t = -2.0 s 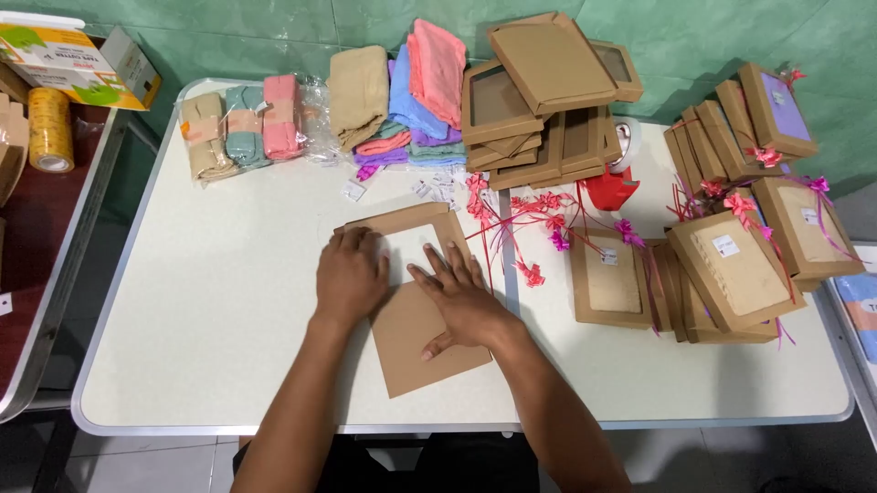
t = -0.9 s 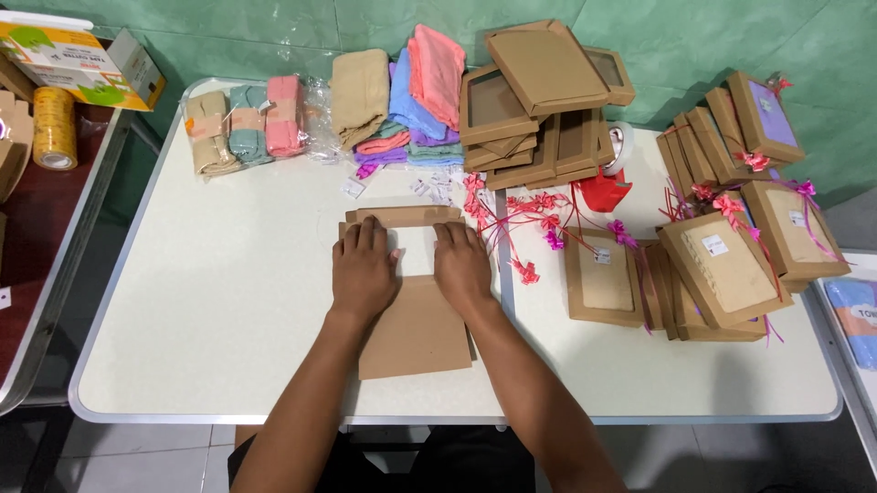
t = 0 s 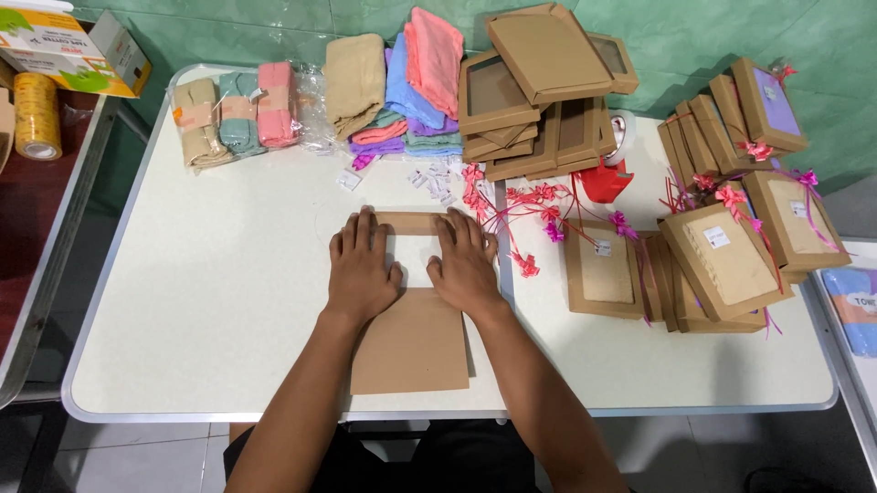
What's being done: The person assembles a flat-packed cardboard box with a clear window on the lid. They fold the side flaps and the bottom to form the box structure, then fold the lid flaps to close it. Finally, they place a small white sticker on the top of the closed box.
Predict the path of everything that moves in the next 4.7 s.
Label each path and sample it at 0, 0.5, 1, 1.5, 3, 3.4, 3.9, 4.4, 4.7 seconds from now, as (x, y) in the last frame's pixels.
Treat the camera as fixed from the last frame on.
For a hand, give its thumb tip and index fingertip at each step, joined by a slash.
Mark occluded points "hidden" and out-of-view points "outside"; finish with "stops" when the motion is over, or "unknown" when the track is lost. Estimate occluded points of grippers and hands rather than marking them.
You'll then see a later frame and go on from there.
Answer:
left hand: (396, 267)/(386, 229) (397, 267)/(385, 222) (402, 266)/(400, 224) (406, 263)/(402, 225) (407, 266)/(409, 226) (405, 264)/(379, 209) (403, 259)/(361, 205) (386, 249)/(358, 210) (387, 251)/(369, 218)
right hand: (435, 261)/(438, 221) (427, 253)/(432, 223) (427, 254)/(419, 222) (425, 253)/(424, 219) (414, 251)/(436, 221) (421, 249)/(433, 221) (413, 251)/(421, 218) stops

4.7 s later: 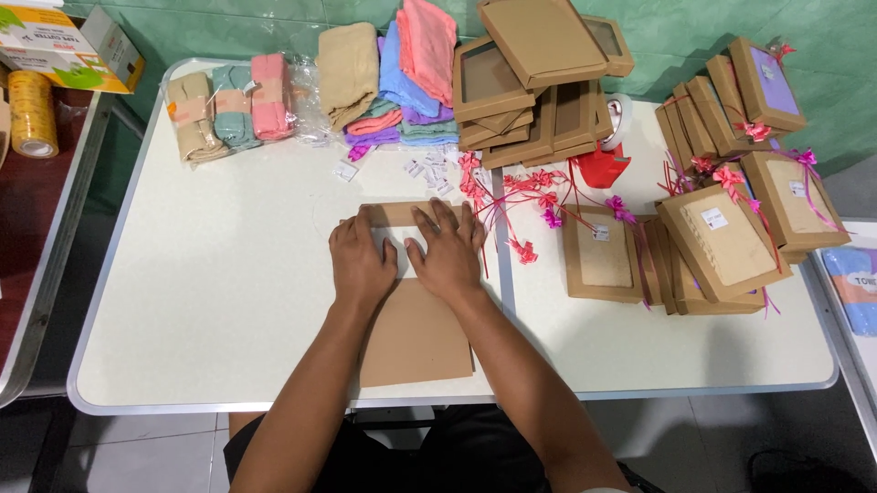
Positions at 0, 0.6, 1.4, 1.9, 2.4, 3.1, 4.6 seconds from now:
left hand: (385, 240)/(366, 208) (391, 244)/(374, 212) (391, 243)/(374, 212) (391, 244)/(374, 213) (389, 242)/(369, 206) (389, 240)/(375, 213) (361, 237)/(354, 212)
right hand: (410, 241)/(416, 212) (408, 243)/(421, 212) (426, 236)/(447, 209) (423, 236)/(446, 213) (425, 235)/(444, 211) (424, 237)/(444, 212) (454, 232)/(447, 204)

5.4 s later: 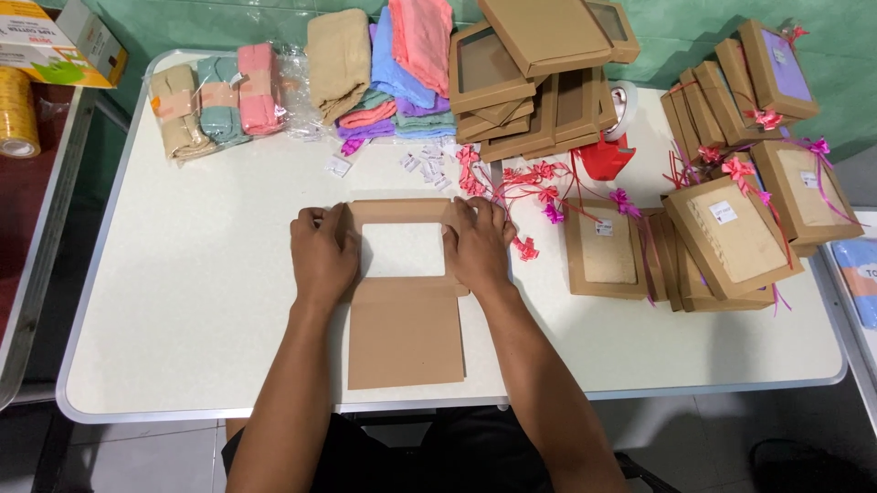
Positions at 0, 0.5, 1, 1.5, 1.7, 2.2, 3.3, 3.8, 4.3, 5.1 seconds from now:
brown cardboard box with clear window: (404, 288) (408, 285) (413, 283) (409, 283) (413, 284) (417, 278) (414, 272) (413, 262) (416, 253) (419, 251)
left hand: (345, 239)/(340, 209) (333, 228)/(328, 200) (348, 225)/(340, 204) (353, 225)/(345, 212) (348, 219)/(348, 214) (348, 216)/(348, 211) (349, 226)/(354, 230) (353, 225)/(355, 226) (357, 226)/(357, 222) (357, 235)/(357, 227)
right hand: (449, 228)/(458, 201) (450, 227)/(460, 201) (454, 225)/(472, 190) (469, 217)/(478, 194) (472, 218)/(481, 192) (485, 209)/(495, 186) (478, 207)/(487, 184) (487, 203)/(494, 183) stops

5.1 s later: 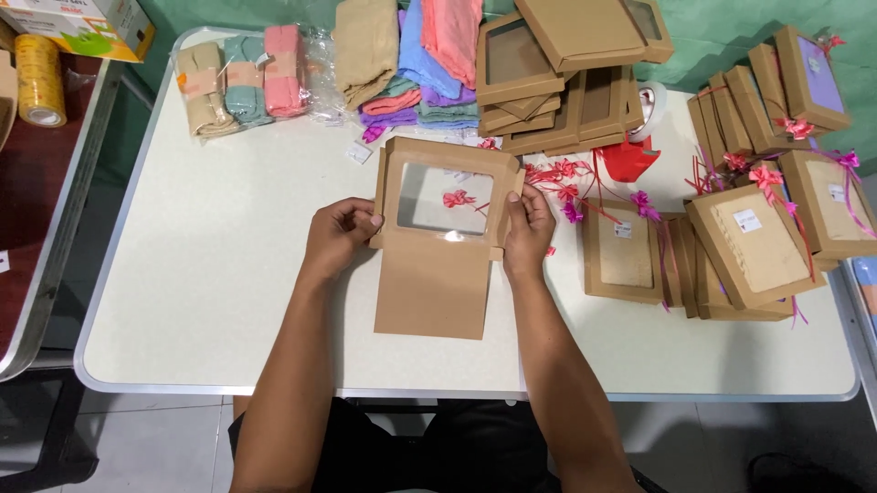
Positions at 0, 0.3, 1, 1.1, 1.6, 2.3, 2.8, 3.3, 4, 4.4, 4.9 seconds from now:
brown cardboard box with clear window: (438, 241) (435, 240) (430, 239) (430, 240) (422, 250) (416, 257) (412, 243) (416, 245) (413, 238) stops
left hand: (378, 222)/(378, 213) (375, 216)/(373, 211) (379, 210)/(374, 202) (368, 209)/(369, 207) (360, 214)/(366, 218) (353, 213)/(359, 219) (342, 204)/(349, 210) (346, 207)/(353, 212) (342, 205)/(349, 209) stops
right hand: (514, 193)/(515, 181) (516, 194)/(512, 182) (505, 194)/(504, 182) (514, 193)/(507, 181) (508, 198)/(502, 188) (499, 196)/(489, 193) (490, 209)/(477, 218) (483, 206)/(483, 222) (480, 206)/(474, 198) (474, 212)/(472, 208) (471, 215)/(472, 212)

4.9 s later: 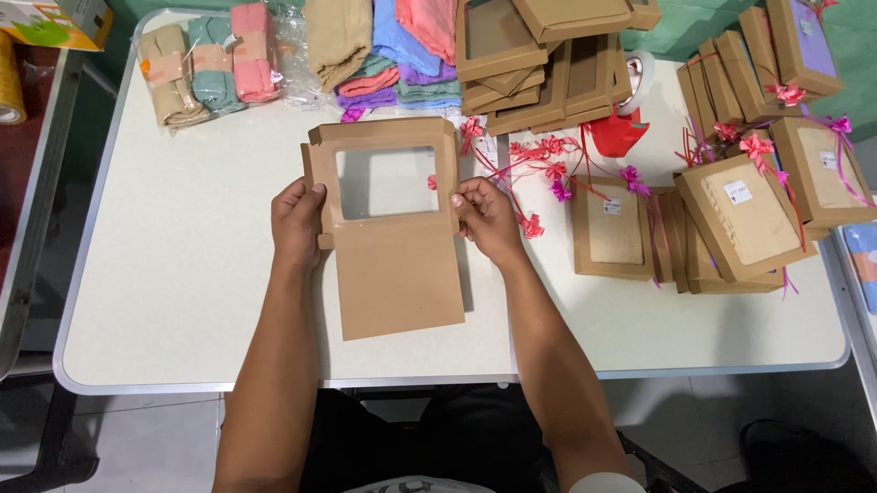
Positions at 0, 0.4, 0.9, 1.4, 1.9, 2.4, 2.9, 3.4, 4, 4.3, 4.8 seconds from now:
brown cardboard box with clear window: (393, 227) (396, 230) (394, 244) (392, 252) (395, 242) (395, 241) (394, 230) (400, 237) (416, 258) (418, 261) (406, 229)
left hand: (318, 190)/(326, 190) (322, 193)/(329, 193) (328, 197)/(337, 196) (334, 199)/(341, 198) (328, 199)/(337, 195) (329, 198)/(336, 196) (322, 192)/(330, 189) (337, 196)/(343, 192) (296, 187)/(329, 162) (300, 215)/(356, 182) (325, 201)/(319, 170)
right hand: (454, 197)/(456, 194) (463, 192)/(461, 207) (465, 192)/(461, 210) (479, 187)/(474, 208) (470, 190)/(466, 211) (469, 192)/(472, 216) (455, 196)/(458, 208) (458, 190)/(463, 184) (470, 183)/(460, 179) (466, 191)/(457, 188) (483, 179)/(461, 168)

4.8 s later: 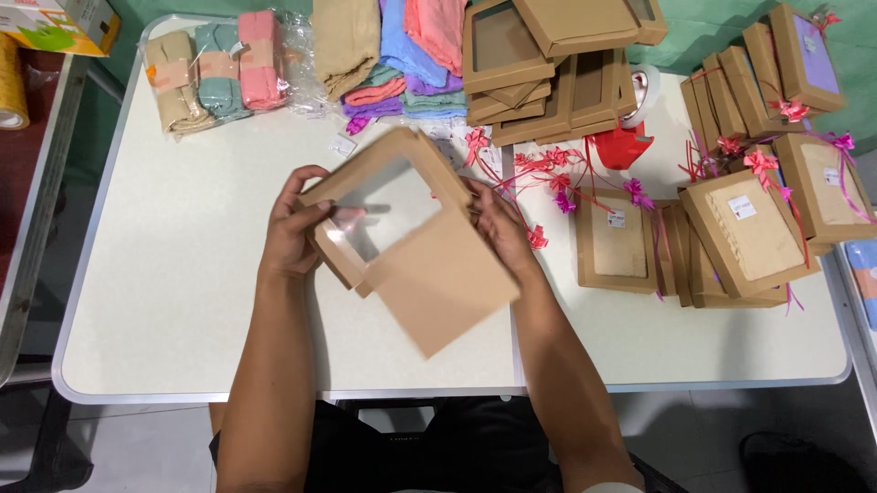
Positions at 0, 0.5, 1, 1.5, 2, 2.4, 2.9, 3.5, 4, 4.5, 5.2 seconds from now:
brown cardboard box with clear window: (410, 240) (428, 205) (426, 250) (423, 259) (423, 262) (424, 262) (430, 264) (432, 272) (434, 277) stops
left hand: (329, 211)/(324, 179) (333, 213)/(326, 195) (349, 204)/(336, 177) (343, 203)/(352, 190) (343, 205)/(357, 188) (346, 211)/(357, 192) (354, 212)/(365, 190) (359, 216)/(374, 207) (364, 228)/(371, 229) (376, 241)/(383, 236) (387, 262)/(396, 238)
right hand: (488, 190)/(465, 179) (528, 181)/(488, 155) (501, 205)/(508, 170) (440, 231)/(437, 191) (440, 233)/(431, 224) (440, 235)/(429, 229) (434, 218)/(439, 193) (429, 231)/(427, 211) (429, 240)/(425, 227) (446, 229)/(429, 214) (441, 238)/(426, 232)

